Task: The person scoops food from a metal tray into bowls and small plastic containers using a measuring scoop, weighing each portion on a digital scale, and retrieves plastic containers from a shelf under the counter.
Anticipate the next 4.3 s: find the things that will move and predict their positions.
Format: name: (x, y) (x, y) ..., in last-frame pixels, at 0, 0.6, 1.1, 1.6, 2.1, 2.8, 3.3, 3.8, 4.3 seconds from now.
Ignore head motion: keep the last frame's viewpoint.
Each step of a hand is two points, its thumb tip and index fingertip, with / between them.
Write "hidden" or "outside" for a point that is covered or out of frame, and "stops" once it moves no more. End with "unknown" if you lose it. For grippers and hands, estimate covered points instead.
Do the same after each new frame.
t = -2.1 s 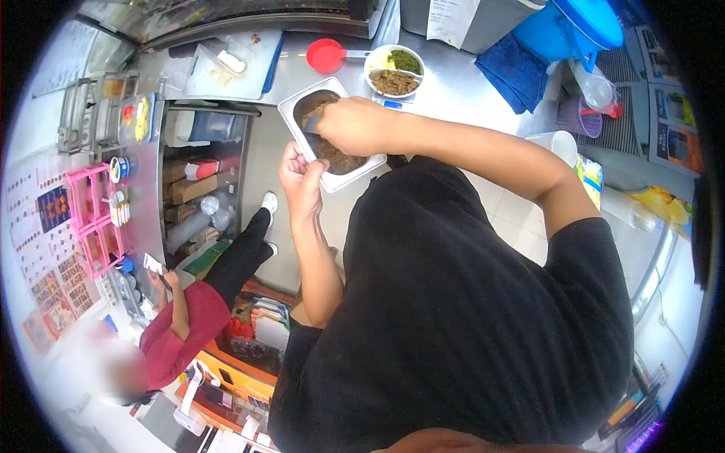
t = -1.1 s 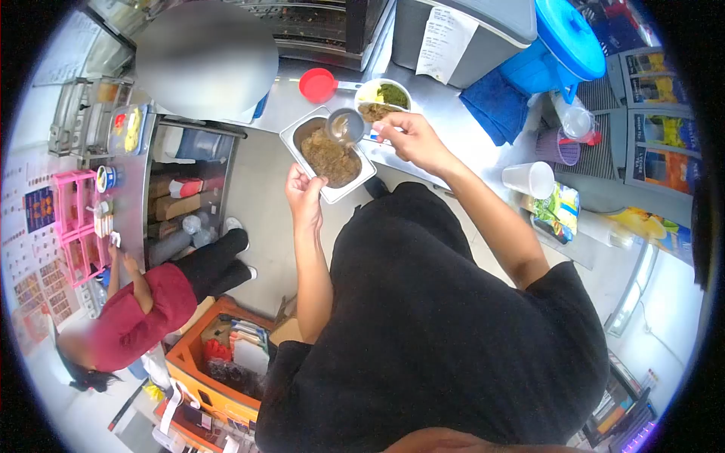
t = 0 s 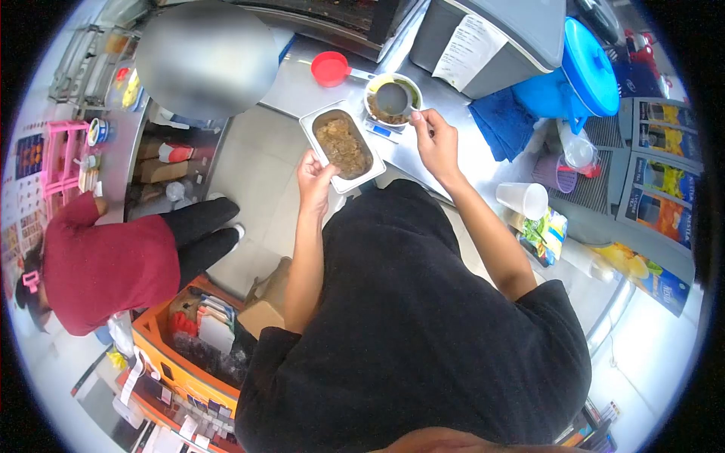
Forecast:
rectangular metal tray of shredded meat: (342, 145) (318, 151) (309, 154) (241, 188) (149, 233) (113, 212) (104, 201) (104, 193) (115, 176)
gray measuring scoop: (392, 99) (318, 153) (311, 158) (243, 193) (151, 236) (113, 213) (103, 201) (103, 192) (115, 176)
divided paper bowl of meat, egg and greens: (392, 101) (394, 100) (410, 80) (199, 90) (113, 168) (99, 198) stops
divided paper bowl of meat, egg and greens: (95, 131) (95, 131) (95, 131) (95, 131) (95, 131) (95, 131) (91, 115) (99, 112) (123, 105)
left hand: (334, 167)/(329, 157) (316, 176)/(307, 163) (315, 178)/(303, 172) (256, 204)/(243, 202) (161, 240)/(153, 243) (120, 219)/(116, 223) (110, 210)/(105, 211) (109, 202)/(105, 204) (118, 194)/(111, 186)
right hand: (415, 116)/(414, 121) (422, 109)/(427, 101) (435, 79)/(428, 74) (220, 68)/(218, 70) (120, 155)/(122, 147) (105, 164)/(110, 159) (99, 107)/(104, 102) (108, 103)/(112, 100) (137, 100)/(142, 95)

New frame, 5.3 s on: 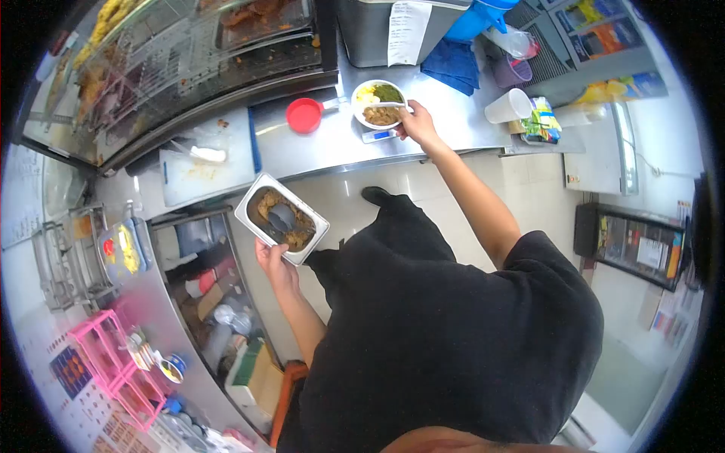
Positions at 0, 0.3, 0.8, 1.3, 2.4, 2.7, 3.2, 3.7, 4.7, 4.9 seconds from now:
rectangular metal tray of shredded meat: (282, 219) (333, 204) (345, 208) (359, 194) (370, 187) (361, 190) (368, 184) (360, 183) (365, 277) (367, 298)
gray measuring scoop: (281, 217) (333, 203) (345, 207) (358, 194) (367, 196) (358, 185) (367, 192) (364, 182) (364, 275) (373, 301)
divided paper bowl of meat, egg and greens: (379, 104) (369, 108) stops
left hand: (285, 246)/(272, 230) (338, 231)/(324, 223) (353, 234)/(340, 228) (370, 219)/(352, 208) (378, 205)/(368, 205) (375, 211)/(360, 203) (382, 202)/(365, 197) (380, 203)/(359, 199) (379, 277)/(375, 285) (378, 295)/(380, 306)
right hand: (399, 109)/(400, 107) (390, 113)/(386, 108) (390, 137)/(388, 118) (406, 144)/(404, 137) (379, 190)/(378, 189) (379, 181)/(380, 179) (373, 182)/(378, 186) (381, 161)/(390, 168) (377, 257)/(374, 251) (384, 283)/(378, 279)

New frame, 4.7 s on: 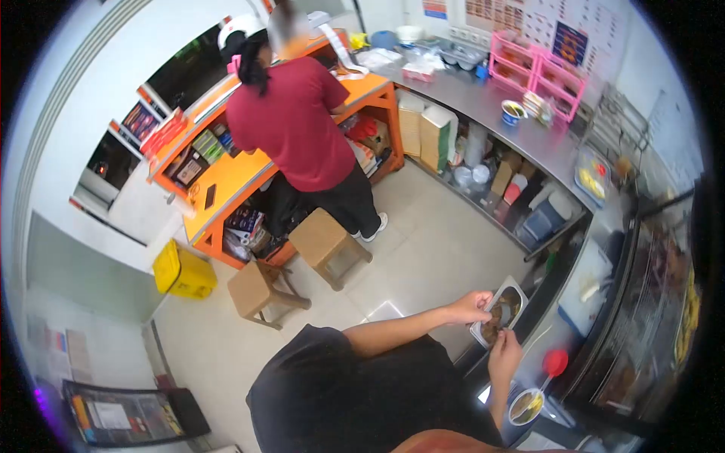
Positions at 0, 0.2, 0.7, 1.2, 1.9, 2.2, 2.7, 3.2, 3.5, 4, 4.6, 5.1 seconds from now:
rectangular metal tray of shredded meat: (500, 314) (489, 300) (495, 322) (508, 362) (524, 369) (525, 369) (518, 365) (526, 373) (529, 375) (528, 376) (518, 363) (515, 365)
gray measuring scoop: (500, 314) (487, 301) (495, 323) (506, 359) (537, 370) (534, 376) (516, 385) (533, 403) (536, 411) (535, 414) (532, 416) (532, 431)
left hand: (488, 320)/(488, 312) (478, 306)/(472, 299) (480, 328)/(481, 321) (495, 362)/(502, 357) (507, 366)/(518, 358) (510, 365)/(520, 357) (503, 361)/(513, 355) (512, 370)/(519, 363) (516, 373)/(523, 367) (516, 372)/(522, 366) (505, 358)/(514, 351) (503, 358)/(512, 353)
right hand: (503, 333)/(502, 334) (493, 320)/(493, 319) (497, 339)/(496, 343) (506, 379)/(499, 384) (529, 391)/(522, 393) (524, 398)/(518, 397) (499, 402)/(494, 399) (515, 419)/(511, 416) (514, 420)/(518, 419) (516, 421)/(515, 423) (517, 426)/(513, 425) (515, 445)/(509, 443)

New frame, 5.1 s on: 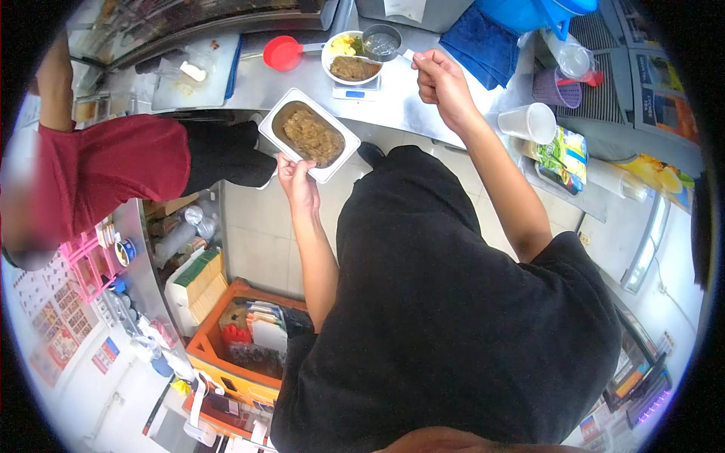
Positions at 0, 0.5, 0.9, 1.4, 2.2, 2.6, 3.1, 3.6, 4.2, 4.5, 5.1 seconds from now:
rectangular metal tray of shredded meat: (309, 135) (312, 139) (313, 140) (318, 156) (302, 148) (306, 155) (317, 160) (310, 149) (304, 149) (311, 154) (321, 152)
gray measuring scoop: (382, 43) (307, 139) (305, 131) (307, 156) (290, 133) (290, 139) (301, 142) (297, 136) (288, 144) (301, 149) (309, 151)
left hand: (311, 160)/(297, 155) (317, 166)/(303, 157) (311, 165)/(301, 159) (312, 172)/(303, 172) (299, 171)/(291, 164) (300, 171)/(293, 170) (301, 173)/(293, 169) (300, 170)/(294, 160) (299, 169)/(292, 166) (303, 169)/(295, 168) (308, 164)/(300, 162)
right hand: (418, 56)/(419, 67) (334, 140)/(341, 140) (320, 130)/(327, 129) (320, 148)/(322, 146) (333, 144)/(320, 140) (305, 142)/(312, 137) (317, 149)/(317, 147) (317, 135)/(326, 131) (315, 146)/(318, 142) (304, 134)/(311, 129) (316, 138)/(313, 135)

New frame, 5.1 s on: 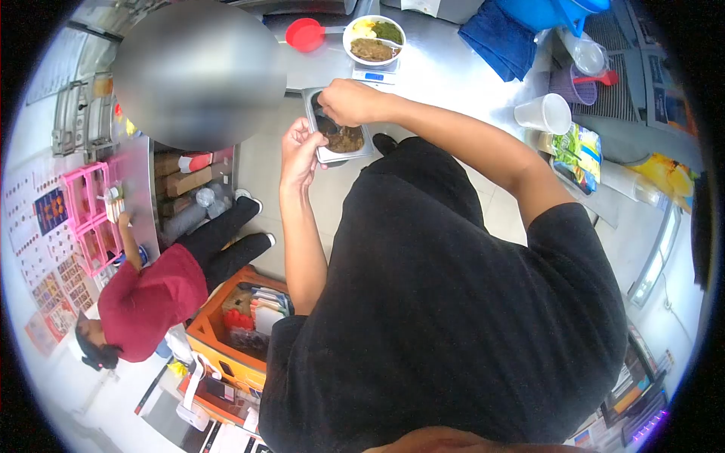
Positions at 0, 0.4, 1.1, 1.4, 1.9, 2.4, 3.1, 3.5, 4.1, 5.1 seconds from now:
rectangular metal tray of shredded meat: (338, 123) (336, 123) (323, 109) (322, 106) (323, 112) (325, 112) (319, 120) (296, 133) (274, 129) (163, 227)
gray measuring scoop: (326, 125) (325, 127) (334, 77) (362, 34) (369, 39) (350, 42) (322, 117) (297, 131) (274, 126) (160, 228)
divided paper bowl of meat, egg and greens: (374, 41) (374, 41) (374, 41) (374, 41) (374, 41) (374, 41) (374, 41) (375, 40) (374, 41) (137, 146)
left hand: (324, 135)/(317, 133) (324, 135)/(318, 133) (318, 132)/(311, 124) (319, 128)/(311, 122) (321, 133)/(314, 125) (324, 133)/(316, 127) (323, 148)/(311, 139) (301, 160)/(289, 155) (283, 155)/(272, 149) (185, 235)/(175, 234)
right hand: (334, 111)/(331, 110) (331, 117)/(333, 114) (370, 70)/(374, 82) (388, 50)/(391, 49) (397, 58)/(401, 58) (371, 52)/(379, 52) (351, 94)/(357, 85) (403, 41)/(403, 33) (400, 38)/(397, 34) (135, 133)/(137, 130)

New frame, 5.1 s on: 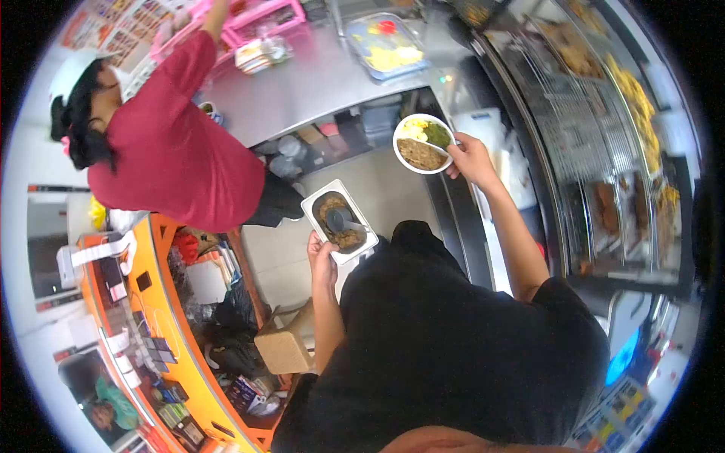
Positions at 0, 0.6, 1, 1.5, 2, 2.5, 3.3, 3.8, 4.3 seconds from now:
rectangular metal tray of shredded meat: (339, 221) (281, 162) (269, 102) (301, 69) (329, 59) stops
gray measuring scoop: (339, 220) (280, 160) (270, 98) (302, 66) (330, 60) stops
divided paper bowl of meat, egg and greens: (424, 144) (308, 84) (261, 89) (253, 86) stops
left hand: (336, 247)/(329, 231) (290, 193)/(278, 185) (274, 136)/(263, 128) (296, 98)/(291, 89) (312, 71)/(312, 70) (332, 155)/(329, 166) (379, 245)/(381, 255) (363, 225)/(363, 233) (480, 100)/(480, 96)
right hand: (449, 148)/(443, 140) (320, 75)/(320, 74) (275, 77)/(276, 78) (328, 48)/(325, 50) (438, 122)/(433, 121) (416, 257)/(411, 259) unknown

